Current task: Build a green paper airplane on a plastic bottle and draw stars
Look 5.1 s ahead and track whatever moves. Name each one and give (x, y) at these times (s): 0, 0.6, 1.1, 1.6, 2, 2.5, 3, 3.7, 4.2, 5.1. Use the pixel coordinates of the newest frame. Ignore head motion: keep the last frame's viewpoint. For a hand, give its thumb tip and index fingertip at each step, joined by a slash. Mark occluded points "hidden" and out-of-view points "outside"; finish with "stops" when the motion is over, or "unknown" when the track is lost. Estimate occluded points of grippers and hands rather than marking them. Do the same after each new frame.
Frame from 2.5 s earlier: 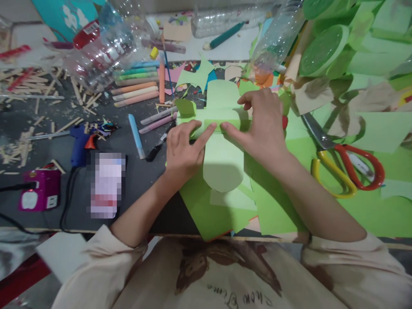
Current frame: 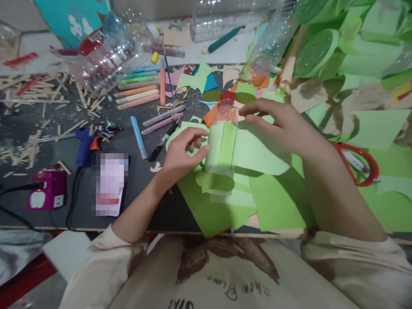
green paper and plastic bottle airplane: (223, 146) (223, 147) (223, 145) (223, 147) (222, 147) (221, 146) (221, 147) (221, 147) (222, 147) (223, 135)
scissors with red and yellow handles: (344, 158) (325, 148) (323, 150) (337, 152) (306, 149) (291, 145) (289, 144) (301, 138) (313, 146) (311, 142)
left hand: (206, 146)/(209, 138) (220, 141)/(228, 121) (219, 140)/(228, 124) (219, 140)/(228, 127) (222, 141)/(228, 129) (224, 142)/(228, 130) (224, 142)/(226, 131) (226, 141)/(224, 125) (225, 144)/(234, 134) (159, 106)/(169, 98)
right hand: (242, 120)/(231, 117) (321, 164)/(319, 152) (312, 167)/(315, 139) (315, 171)/(319, 151) (293, 168)/(296, 145) (279, 162)/(284, 140) (282, 159)/(286, 141) (288, 144)/(295, 135) (305, 153)/(306, 139) (256, 134)/(245, 118)

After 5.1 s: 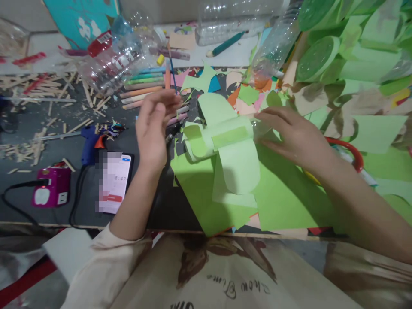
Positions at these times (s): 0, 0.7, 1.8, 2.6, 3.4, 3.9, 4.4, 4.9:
green paper and plastic bottle airplane: (227, 136) (225, 125) (225, 123) (224, 122) (224, 122) (226, 120) (228, 115) (229, 116)
left hand: (167, 106)/(176, 98) (212, 154)/(217, 134) (202, 141)/(208, 139) (209, 145)/(218, 137) (210, 147)/(218, 137) (199, 147)/(215, 141) (192, 142)/(200, 140) (144, 141)/(138, 150)
right hand: (259, 136)/(248, 120) (239, 144)/(226, 126) (237, 139)/(233, 131) (238, 138)/(231, 136) (235, 140)/(226, 136) (238, 136)/(241, 111) (246, 132)/(242, 112) (247, 132)/(241, 112)

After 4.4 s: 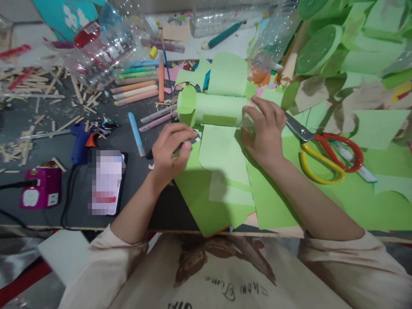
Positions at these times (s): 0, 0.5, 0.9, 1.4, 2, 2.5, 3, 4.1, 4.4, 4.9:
light blue marker pen: (136, 134) (136, 134) (129, 123) (239, 162) (239, 162) (256, 150) (257, 146) (239, 147) (241, 146) (235, 148)
left hand: (186, 140)/(195, 138) (137, 139)/(131, 148) (134, 137)/(132, 144) (217, 166)/(223, 166) (215, 163)/(218, 163) (194, 148)/(203, 144) (208, 156)/(212, 147) (213, 159)/(213, 133) stops
right hand: (244, 129)/(239, 108) (244, 129)/(238, 108) (247, 128)/(243, 110) (231, 162)/(220, 160) (231, 159)/(224, 157) (249, 141)/(241, 148) (252, 138)/(241, 142) (219, 145)/(224, 148) (222, 145)/(225, 148) (219, 149)/(219, 150)

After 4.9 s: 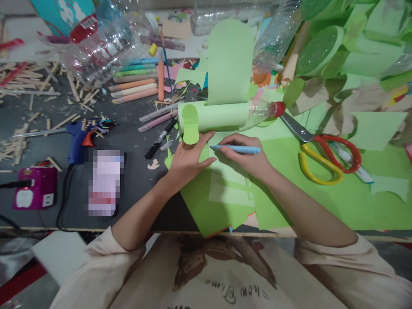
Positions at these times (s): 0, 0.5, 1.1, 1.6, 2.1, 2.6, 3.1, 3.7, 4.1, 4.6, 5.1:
light blue marker pen: (236, 149) (236, 149) (243, 148) (254, 145) (262, 142) (264, 140) (272, 144) (266, 150) (270, 148) (263, 155) (256, 161)
right hand: (219, 149)/(219, 150) (221, 149)/(220, 153) (225, 147)/(228, 151) (236, 145)/(240, 150) (246, 142)/(250, 148) (248, 141)/(252, 146) (255, 134)/(253, 138) (244, 147)/(246, 150) (249, 143)/(251, 147) (244, 151)/(247, 154) (239, 157)/(243, 161)

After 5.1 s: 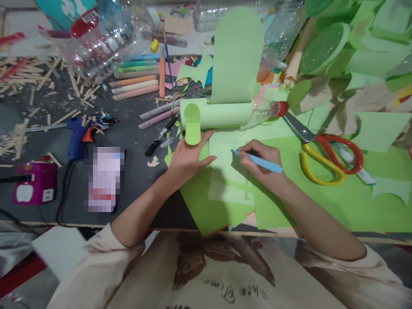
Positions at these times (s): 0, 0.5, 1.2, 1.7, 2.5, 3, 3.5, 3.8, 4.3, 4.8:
light blue marker pen: (257, 160) (250, 168) (240, 180) (260, 145) (246, 143) (247, 147) (246, 151) (246, 153) (243, 159) (241, 166)
right hand: (240, 155)/(243, 160) (233, 162)/(234, 169) (225, 171)/(222, 178) (239, 140)/(241, 144) (228, 141)/(228, 142) (227, 145)/(228, 149) (226, 150)/(227, 154) (224, 153)/(226, 157) (224, 159)/(224, 165) (223, 169)/(221, 172)

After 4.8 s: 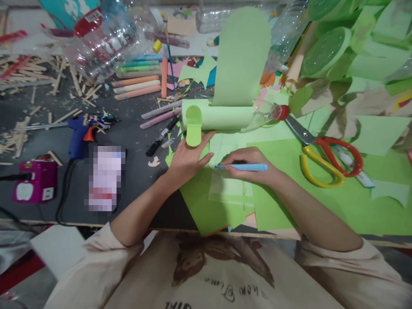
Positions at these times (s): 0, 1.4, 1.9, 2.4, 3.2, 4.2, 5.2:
light blue marker pen: (242, 167) (249, 145) (257, 147) (257, 151) (242, 150) (237, 153) (245, 157)
right hand: (224, 170)/(222, 173) (231, 144)/(229, 145) (240, 151)/(239, 155) (243, 160)/(245, 165) (224, 150)/(226, 149) (221, 153)/(219, 155) (228, 158)/(229, 161)

